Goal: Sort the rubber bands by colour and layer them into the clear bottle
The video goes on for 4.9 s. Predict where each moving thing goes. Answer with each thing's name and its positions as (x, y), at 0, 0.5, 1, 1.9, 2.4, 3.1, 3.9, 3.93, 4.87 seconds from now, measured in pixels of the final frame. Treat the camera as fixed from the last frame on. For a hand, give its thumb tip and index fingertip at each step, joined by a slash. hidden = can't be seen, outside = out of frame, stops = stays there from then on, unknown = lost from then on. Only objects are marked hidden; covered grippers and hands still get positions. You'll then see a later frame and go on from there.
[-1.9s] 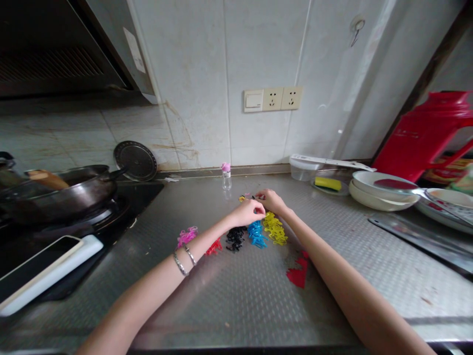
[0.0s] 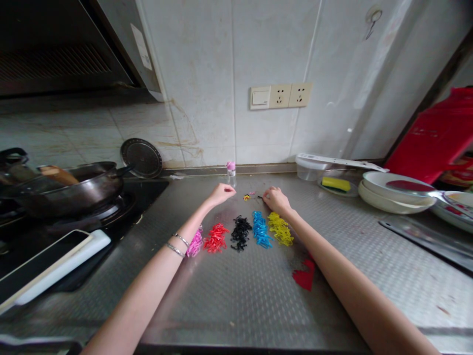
black rubber band: (261, 197) (245, 214) hidden hidden hidden hidden hidden hidden hidden
yellow rubber band: (246, 198) (246, 198) (246, 198) (247, 197) (255, 195) (277, 212) hidden hidden hidden
left hand: (235, 194)/(237, 195) (234, 196)/(236, 197) (243, 199)/(243, 196) (247, 195)/(247, 196) (253, 197)/(253, 198) (273, 213)/(277, 211) (224, 193)/(227, 193) stops
right hand: (264, 197)/(265, 199) (249, 211)/(245, 212) (267, 198)/(265, 199) stops

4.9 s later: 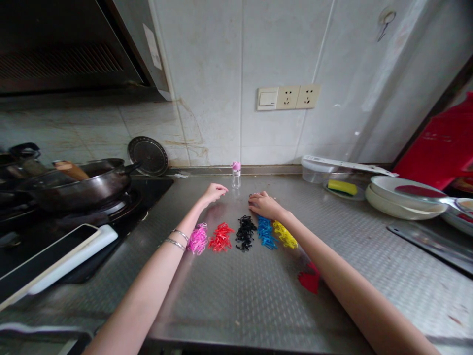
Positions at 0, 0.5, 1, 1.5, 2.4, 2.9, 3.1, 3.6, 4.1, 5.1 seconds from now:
red rubber band: hidden hidden hidden (251, 199) (252, 199) (229, 207) (223, 221) hidden hidden hidden
left hand: (227, 192)/(229, 192) (226, 192)/(228, 192) (225, 193)/(228, 193) (225, 193)/(228, 193) (250, 199)/(252, 201) (227, 207)/(229, 208) (220, 222)/(221, 222) (218, 206)/(217, 208) (214, 204)/(213, 206) (217, 207)/(217, 208)
right hand: (250, 208)/(248, 205) (253, 205)/(251, 205) (254, 205)/(249, 203) (261, 197)/(259, 197) (283, 206)/(283, 209) (278, 205)/(277, 207) (276, 204)/(274, 206) (263, 196)/(258, 195) (255, 196)/(249, 193) (276, 201)/(271, 201)

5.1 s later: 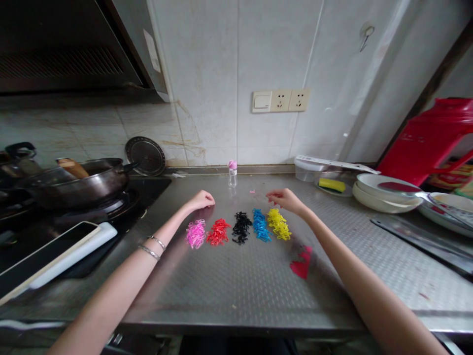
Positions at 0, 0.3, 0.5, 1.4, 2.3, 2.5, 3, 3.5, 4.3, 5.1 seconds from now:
small clear bottle: (233, 178) (233, 178) (233, 178) (233, 178) (233, 178) (233, 178) (233, 178) (232, 180) (231, 188) (227, 194)
pink bottle cap: (233, 165) (233, 165) (233, 165) (233, 165) (233, 165) (233, 165) (233, 165) (232, 166) (231, 171) (228, 177)
pink rubber band: (252, 192) (252, 192) (252, 192) (267, 200) hidden hidden hidden hidden hidden hidden
left hand: (214, 204)/(214, 205) (239, 197)/(240, 198) (248, 192)/(249, 189) (267, 201)/(268, 202) (217, 194)/(218, 196) (210, 195)/(210, 196) (211, 197)/(211, 200) (210, 198)/(211, 201) (217, 192)/(214, 188) (231, 190)/(231, 187)
right hand: (271, 198)/(266, 198) (282, 198)/(277, 197) (282, 200)/(278, 201) (282, 201)/(278, 201) (282, 203)/(277, 202) (281, 203)/(278, 203) (253, 179)/(252, 171) (231, 173)/(230, 161) (229, 176)/(228, 168) (227, 181)/(223, 177)

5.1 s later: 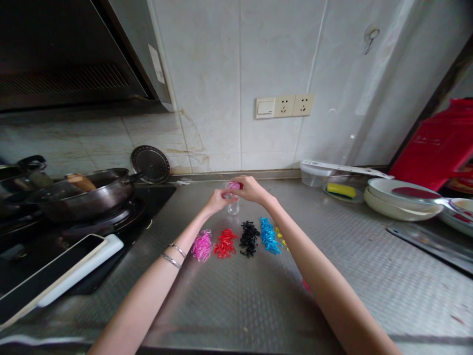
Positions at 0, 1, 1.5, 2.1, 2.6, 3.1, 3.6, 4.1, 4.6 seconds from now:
right hand: (233, 190)/(228, 186) (229, 193)/(229, 178) (228, 192)/(227, 178) (230, 190)/(231, 178) (231, 192)/(234, 178) (231, 192)/(231, 178) stops

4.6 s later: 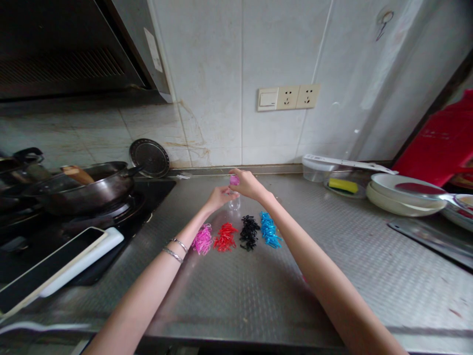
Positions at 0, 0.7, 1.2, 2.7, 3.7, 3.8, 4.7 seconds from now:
pink bottle cap: (234, 180) (234, 180) (233, 181) (232, 179) (235, 175) (239, 171) (252, 203)
right hand: (233, 186)/(229, 173) (238, 185)/(225, 173) (238, 187)/(223, 174) (238, 185)/(228, 173) (236, 179)/(232, 168) (239, 176)/(237, 164) (249, 207)/(248, 194)

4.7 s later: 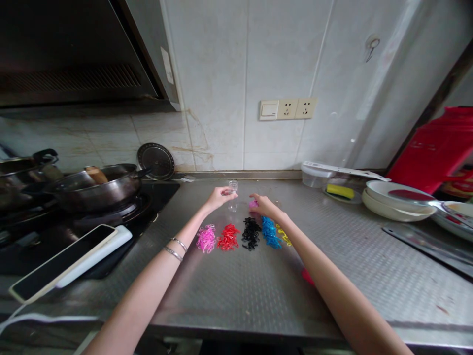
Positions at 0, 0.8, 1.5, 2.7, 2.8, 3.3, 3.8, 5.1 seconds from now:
small clear bottle: (233, 196) (210, 202) (212, 202) (210, 205) stops
small bunch of pink rubber bands: hidden hidden (208, 235) (207, 215) (209, 207) (210, 190) (210, 214) (211, 213)
left hand: (237, 197)/(237, 192) (213, 201)/(213, 195) (215, 204)/(216, 198) (214, 203)/(215, 199) (213, 204)/(215, 199) (213, 204)/(215, 200) (213, 205)/(215, 201) (199, 228)/(202, 223)
right hand: (251, 210)/(249, 197) (244, 205)/(242, 196) (209, 235)/(210, 233) (210, 214)/(206, 214) (210, 207)/(208, 207) (212, 187)/(211, 187) (210, 189)/(209, 187) (206, 203)/(210, 195)

